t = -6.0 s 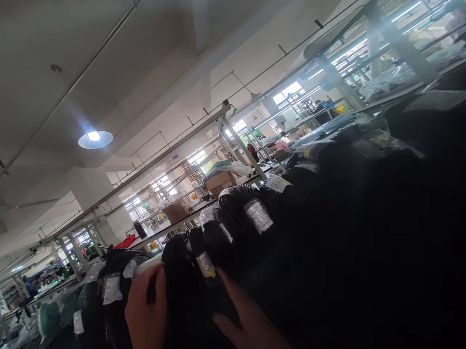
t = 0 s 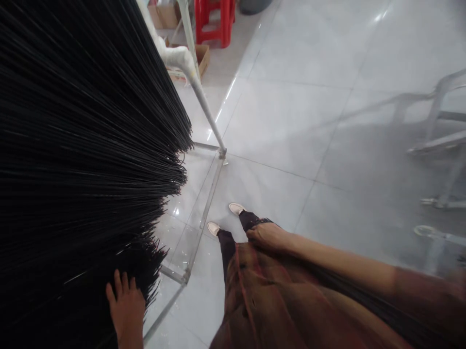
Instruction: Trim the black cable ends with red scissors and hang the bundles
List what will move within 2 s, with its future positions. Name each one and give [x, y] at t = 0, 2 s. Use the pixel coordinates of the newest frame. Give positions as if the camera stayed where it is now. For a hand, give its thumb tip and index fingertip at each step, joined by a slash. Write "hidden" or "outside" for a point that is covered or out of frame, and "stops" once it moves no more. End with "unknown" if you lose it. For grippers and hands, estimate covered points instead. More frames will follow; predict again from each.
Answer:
bundle of black cables: [364, 294] [370, 302]
left hand: [139, 290]/[134, 280] [186, 204]/[178, 199]
right hand: [255, 239]/[253, 244] [279, 227]/[272, 225]

